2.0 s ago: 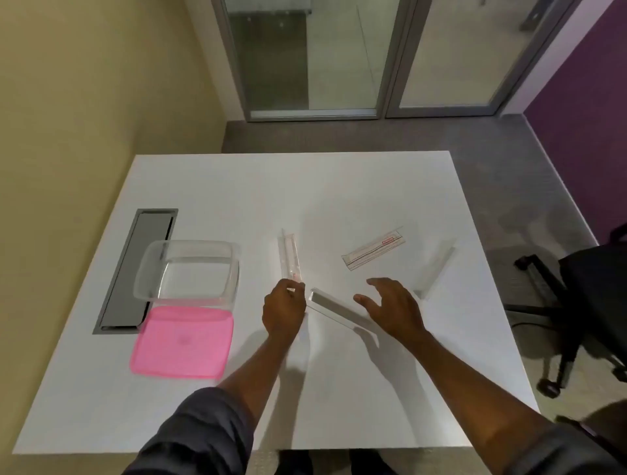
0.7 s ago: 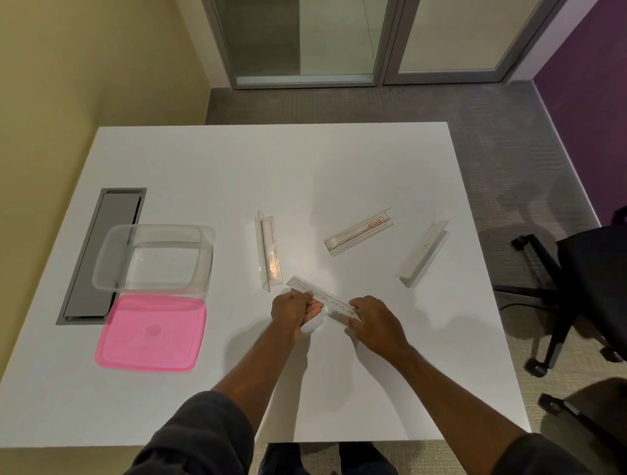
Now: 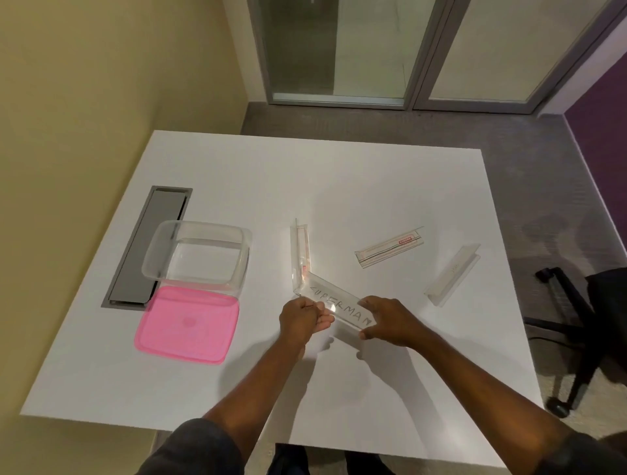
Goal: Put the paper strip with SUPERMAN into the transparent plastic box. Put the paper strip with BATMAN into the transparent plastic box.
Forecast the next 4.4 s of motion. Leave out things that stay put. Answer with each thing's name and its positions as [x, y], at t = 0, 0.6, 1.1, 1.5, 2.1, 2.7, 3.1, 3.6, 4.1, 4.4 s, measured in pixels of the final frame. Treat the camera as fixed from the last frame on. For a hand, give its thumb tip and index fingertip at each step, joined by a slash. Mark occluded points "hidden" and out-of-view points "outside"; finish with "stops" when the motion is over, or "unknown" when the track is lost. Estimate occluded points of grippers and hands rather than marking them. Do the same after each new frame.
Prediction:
SUPERMAN paper strip in clear holder: [338, 304] [291, 294] [231, 269] [195, 246] [197, 245] [206, 254] stops
left hand: [319, 308]/[320, 310] [254, 300]/[262, 266] [182, 273]/[201, 255] [148, 247]/[167, 233] [161, 241]/[166, 237] [171, 247]/[180, 246] [172, 245]/[182, 240] [209, 221]/[216, 222] [275, 276]/[282, 271] [286, 282]/[295, 279]
right hand: [360, 339]/[361, 305] [317, 318]/[312, 288] [257, 283]/[246, 255] [220, 261]/[214, 232] [227, 250]/[219, 240] [232, 258]/[225, 247] [230, 254]/[223, 246] [241, 239]/[244, 229] [290, 281]/[299, 284] [297, 285]/[296, 289]

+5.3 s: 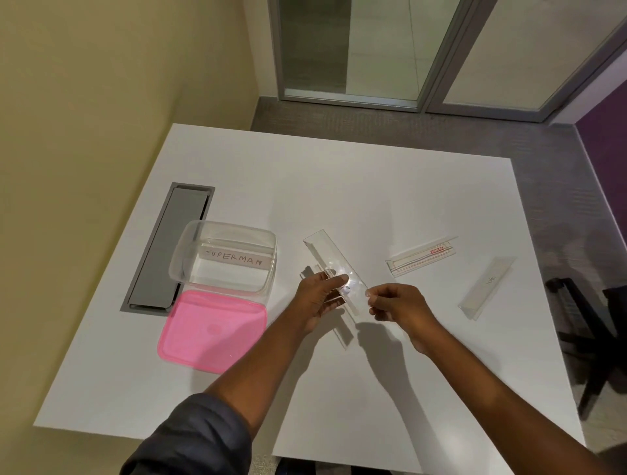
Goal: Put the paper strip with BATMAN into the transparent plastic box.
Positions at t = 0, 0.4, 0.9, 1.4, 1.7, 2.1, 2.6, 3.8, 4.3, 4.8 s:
BATMAN paper strip in clear holder: [336, 274] [346, 269] [353, 282] [353, 288] [338, 294] [306, 299] [248, 288] [225, 252] [227, 254] [242, 254]
left hand: [349, 281]/[343, 278] [358, 273]/[353, 278] [339, 264]/[336, 274] [325, 268]/[320, 275] [304, 298]/[290, 249] [264, 309]/[278, 275] [200, 287]/[222, 264] [197, 245]/[204, 245] [199, 251]/[208, 247] [232, 225]/[234, 228]
right hand: [370, 301]/[370, 298] [367, 307]/[376, 276] [381, 317]/[383, 278] [390, 313]/[383, 277] [378, 319]/[368, 281] [344, 314]/[332, 279] [285, 303]/[274, 268] [262, 261]/[254, 249] [262, 261]/[256, 250] [258, 248]/[256, 239]

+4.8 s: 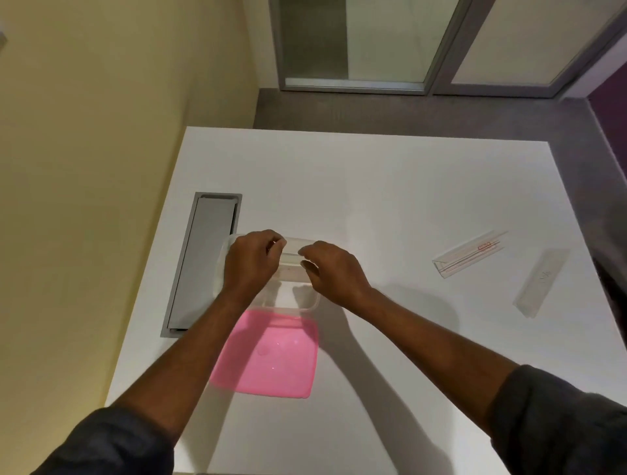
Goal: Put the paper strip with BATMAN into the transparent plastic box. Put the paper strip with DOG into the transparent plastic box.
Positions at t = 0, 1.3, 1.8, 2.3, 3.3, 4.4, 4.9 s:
DOG paper strip in clear holder: [542, 282] [555, 276] [548, 274] [552, 265] [470, 299] [291, 266] [268, 262]
left hand: [283, 240]/[285, 243] [540, 296]/[540, 290] [555, 289]/[527, 281] [577, 295]/[563, 288] [450, 313]/[453, 285] [257, 275]/[269, 244] [242, 270]/[256, 246]
right hand: [312, 262]/[308, 252] [544, 297]/[548, 305] [549, 300]/[548, 308] [560, 304]/[554, 298] [516, 320]/[493, 286] [323, 280]/[317, 252] [308, 264]/[299, 256]

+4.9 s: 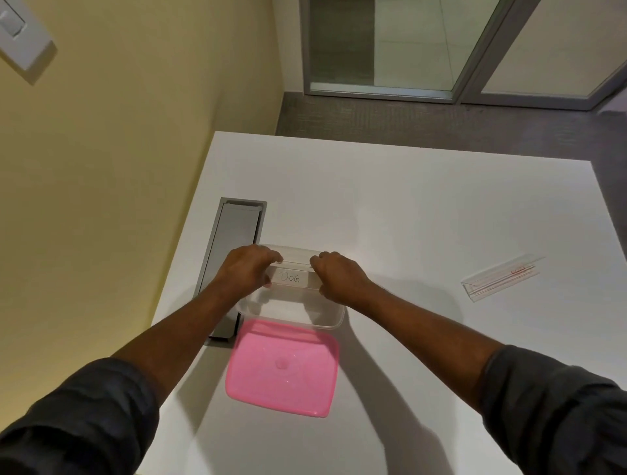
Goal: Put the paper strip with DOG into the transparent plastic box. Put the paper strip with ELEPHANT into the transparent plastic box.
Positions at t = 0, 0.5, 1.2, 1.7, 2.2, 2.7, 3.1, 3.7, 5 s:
DOG paper strip in clear holder: [292, 276] [292, 279] [317, 280] stops
ELEPHANT paper strip in clear holder: [502, 277] [502, 277] [502, 277] [502, 277] [510, 276] [503, 270] [482, 263] [472, 271] [451, 311]
left hand: [266, 282]/[281, 258] [270, 274]/[280, 264] [314, 253]/[313, 245] [436, 275]/[436, 271] [485, 292]/[480, 280] [484, 285]/[490, 291] [497, 267]/[489, 265] [486, 260]/[471, 271] [413, 325]/[426, 305]
right hand: [333, 281]/[324, 271] [327, 280]/[319, 272] [341, 273]/[338, 256] [467, 286]/[465, 277] [498, 279]/[493, 288] [493, 288]/[490, 285] [512, 293]/[503, 285] [511, 303]/[518, 279] [505, 300]/[491, 303]

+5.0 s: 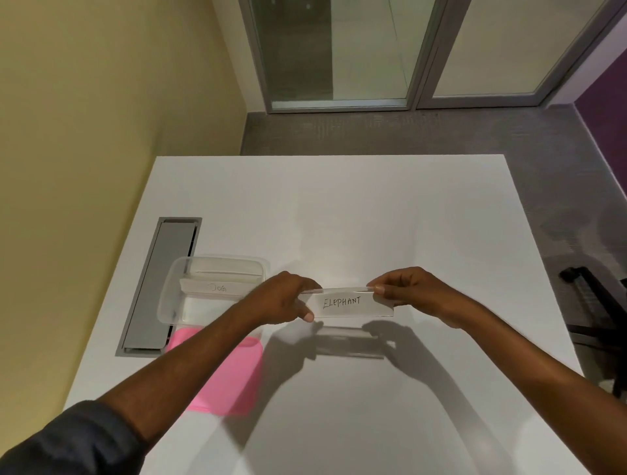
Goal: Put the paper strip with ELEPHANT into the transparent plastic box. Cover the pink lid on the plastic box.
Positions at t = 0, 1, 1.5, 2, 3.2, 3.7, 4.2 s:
ELEPHANT paper strip in clear holder: [346, 303] [216, 283] [217, 285] [220, 283] [217, 289] stops
pink plastic lid: [223, 377] [223, 377] [223, 377] [223, 377] [204, 372] [205, 384] [186, 374]
left hand: [306, 319]/[320, 299] [170, 288]/[191, 268] [185, 291]/[193, 281] [189, 285]/[197, 277] [156, 360]/[159, 371] [153, 373]/[157, 367] [123, 368]/[130, 350]
right hand: [377, 287]/[370, 291] [238, 295]/[236, 269] [244, 285]/[241, 278] [247, 285]/[243, 278] [263, 359]/[270, 366] [261, 366]/[267, 364] [249, 366]/[248, 338]

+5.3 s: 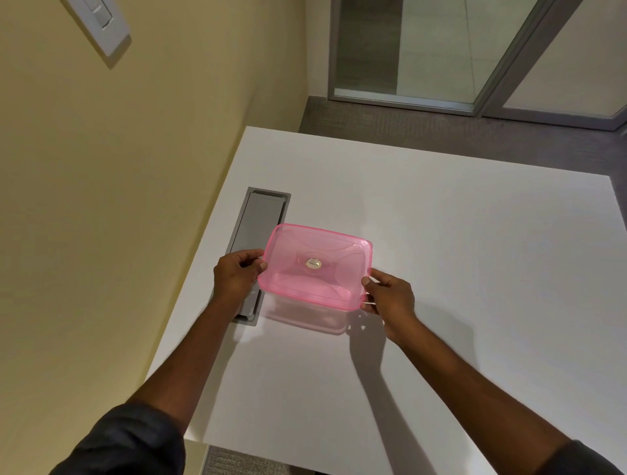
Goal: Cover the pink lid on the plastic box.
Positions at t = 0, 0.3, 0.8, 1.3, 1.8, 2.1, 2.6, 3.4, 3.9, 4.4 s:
left hand: [263, 265]/[260, 253] [263, 268]/[260, 256] [258, 274]/[259, 264] [264, 244]/[262, 236] [276, 229]/[281, 231] [274, 231]/[278, 235] [272, 233]/[279, 236] [293, 250]/[287, 228] [301, 263]/[292, 231] [310, 258]/[299, 229]
right hand: [364, 280]/[367, 269] [360, 282]/[365, 273] [359, 283]/[364, 277] [357, 266]/[372, 259] [356, 251]/[360, 248] [355, 251]/[359, 251] [355, 254]/[360, 253] [322, 274]/[349, 244] [317, 283]/[348, 244] [342, 281]/[373, 241]

